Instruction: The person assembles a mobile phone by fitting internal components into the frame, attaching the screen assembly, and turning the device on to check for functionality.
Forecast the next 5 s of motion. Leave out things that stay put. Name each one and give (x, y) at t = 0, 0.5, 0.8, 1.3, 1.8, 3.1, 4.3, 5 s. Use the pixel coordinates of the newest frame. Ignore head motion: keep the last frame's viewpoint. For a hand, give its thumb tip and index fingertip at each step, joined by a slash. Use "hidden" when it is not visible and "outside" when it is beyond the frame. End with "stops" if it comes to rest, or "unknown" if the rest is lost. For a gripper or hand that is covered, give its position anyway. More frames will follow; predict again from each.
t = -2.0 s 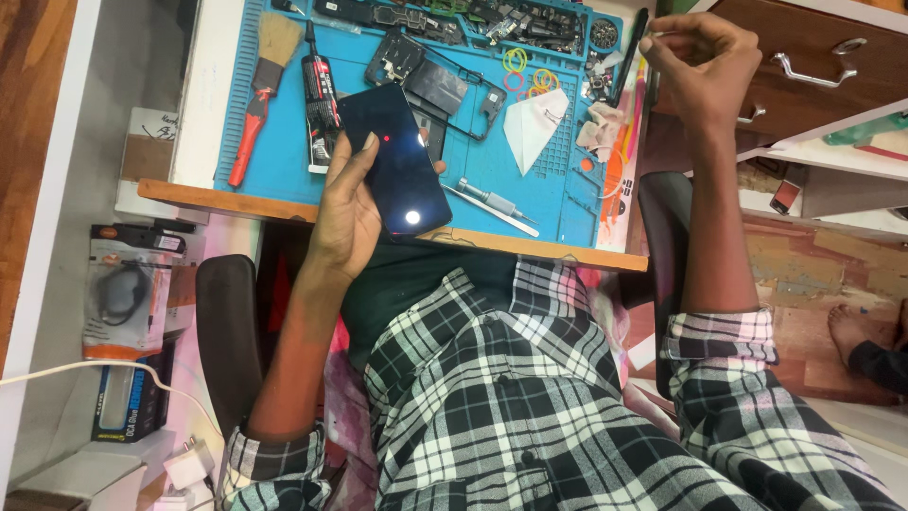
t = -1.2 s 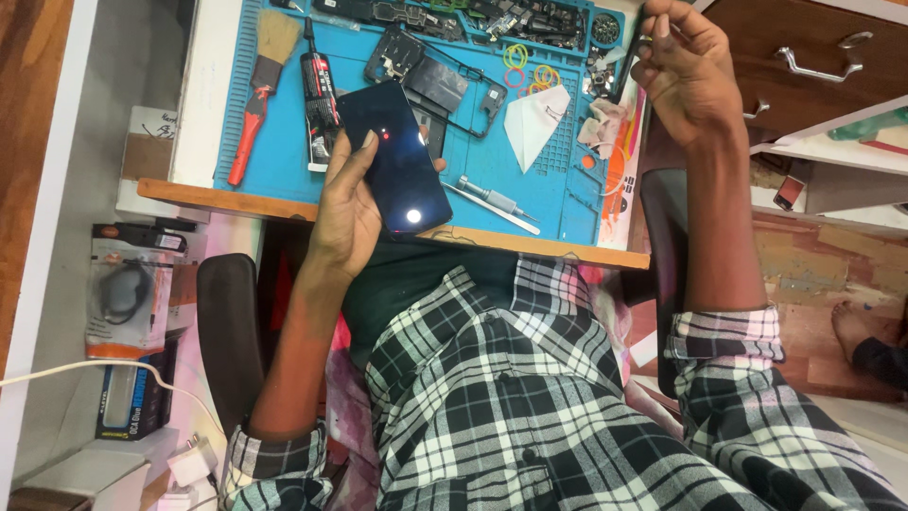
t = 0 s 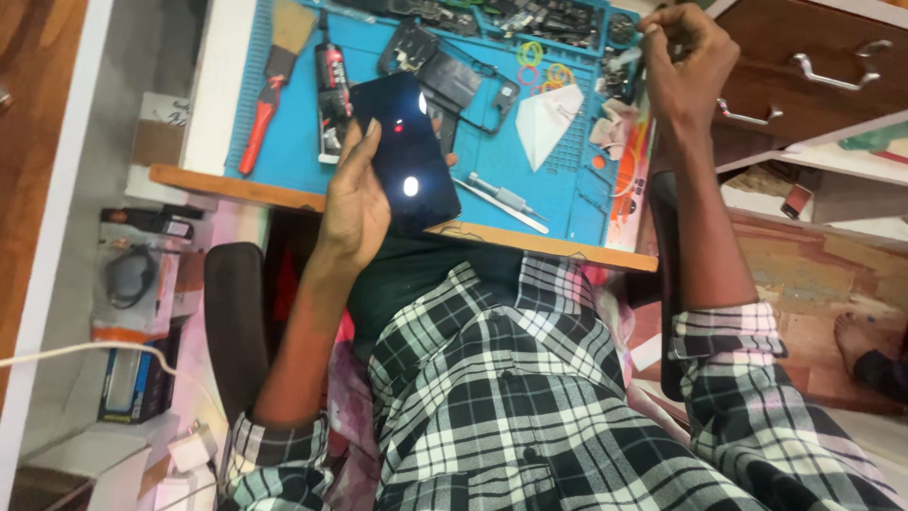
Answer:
white cleaning wipe: (548, 122) (548, 122) (548, 122) (545, 126) (601, 64) (584, 59) (582, 72) (582, 72)
silver tweezers: (502, 206) (502, 206) (502, 206) (502, 206) (502, 206) (502, 206) (548, 170) (532, 158)
small silver screwdriver: (504, 194) (504, 194) (504, 194) (504, 194) (504, 194) (504, 194) (555, 179) (565, 156)
left hand: (370, 123)/(401, 100) (356, 121)/(406, 106) (357, 119)/(406, 107) (362, 123)/(395, 102) (363, 125)/(394, 104) (367, 130)/(393, 105) (369, 134)/(391, 99) (375, 142)/(404, 104)
right hand: (660, 27)/(649, 31) (642, 48)/(636, 61) (603, 63)/(603, 70) (575, 110)/(576, 95) (630, 39)/(642, 32) (560, 126)/(570, 99) (547, 156)/(566, 154) (442, 256)/(437, 205)

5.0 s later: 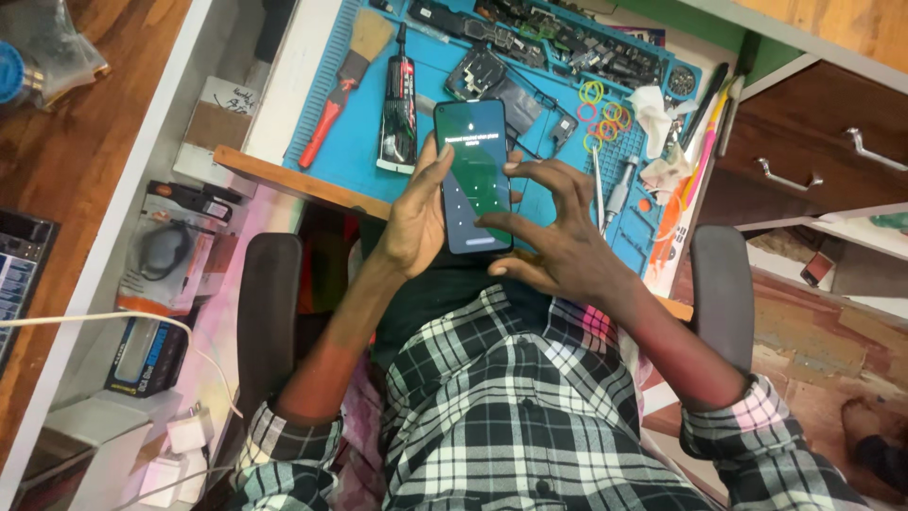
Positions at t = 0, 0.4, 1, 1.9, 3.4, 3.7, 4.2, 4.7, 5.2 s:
smartphone: (474, 177) (476, 185) (497, 185) (522, 187) stops
left hand: (440, 153)/(468, 121) (441, 157)/(481, 133) (438, 163)/(473, 125) (484, 184)/(493, 180) (483, 188)/(491, 185) stops
right hand: (484, 272)/(486, 222) (514, 243)/(513, 194) (520, 209)/(490, 185) (513, 241)/(505, 189) (504, 244)/(502, 193) (504, 245)/(503, 193) (503, 244)/(502, 193) (502, 244)/(500, 195) (508, 235)/(505, 185)

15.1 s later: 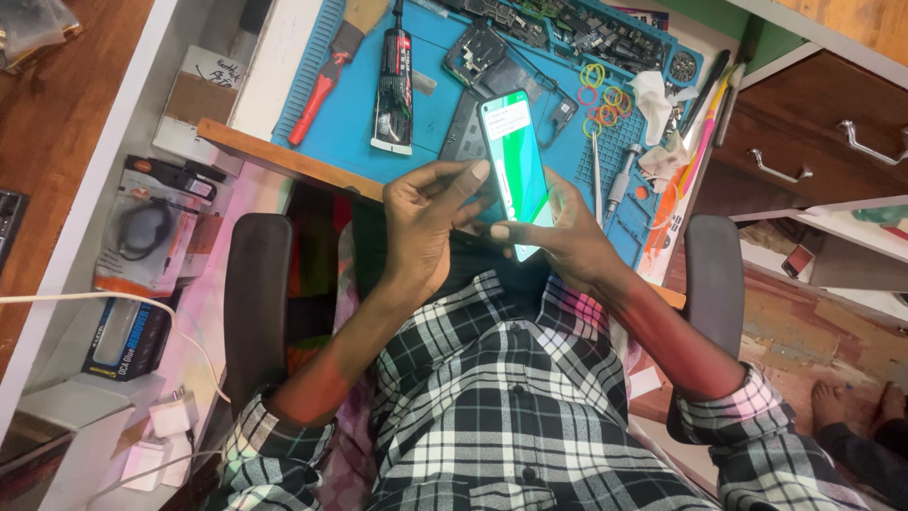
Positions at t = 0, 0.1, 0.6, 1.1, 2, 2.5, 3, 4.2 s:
smartphone: (515, 175) (515, 175) (515, 176) (516, 177) (488, 205) (473, 196) (424, 187) (457, 172)
black plastic phone midframe: (509, 82) (509, 82) (509, 82) (509, 82) (509, 82) (509, 82) (509, 82) (477, 152)
left hand: (475, 174)/(481, 170) (475, 173)/(481, 169) (477, 174)/(482, 172) (477, 174)/(483, 171) (516, 197)/(447, 148) (519, 215)/(468, 123) (422, 161)/(457, 92) (389, 118)/(466, 83)
right hand: (496, 232)/(498, 174) (496, 232)/(497, 173) (494, 233)/(498, 175) (494, 233)/(498, 175) (467, 266)/(501, 200) (516, 240)/(497, 199) (518, 161)/(558, 66) (488, 238)/(540, 157)

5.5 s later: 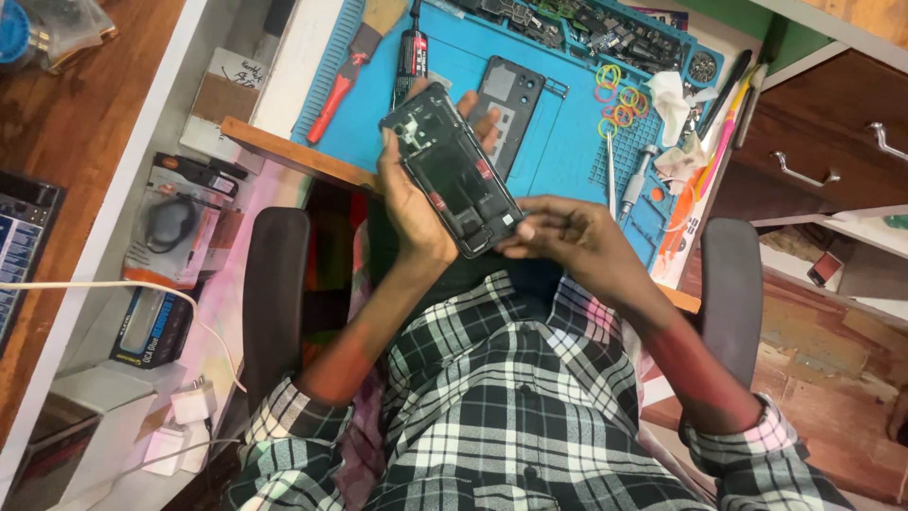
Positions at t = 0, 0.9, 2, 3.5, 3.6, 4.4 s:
smartphone: (451, 172) (442, 176) (611, 165) (585, 144) (587, 139) (586, 132)
black plastic phone midframe: (453, 169) (444, 173) (609, 168) (583, 146) (586, 140) (585, 132)
left hand: (383, 129)/(429, 79) (365, 142)/(412, 87) (598, 153)/(616, 143) (564, 121)/(577, 94) (564, 122)/(578, 87) (560, 114)/(560, 62)
right hand: (519, 227)/(504, 206) (526, 216)/(494, 229) (648, 145)/(650, 134) (634, 129)/(617, 121) (632, 128)/(615, 116) (631, 143)/(616, 113)

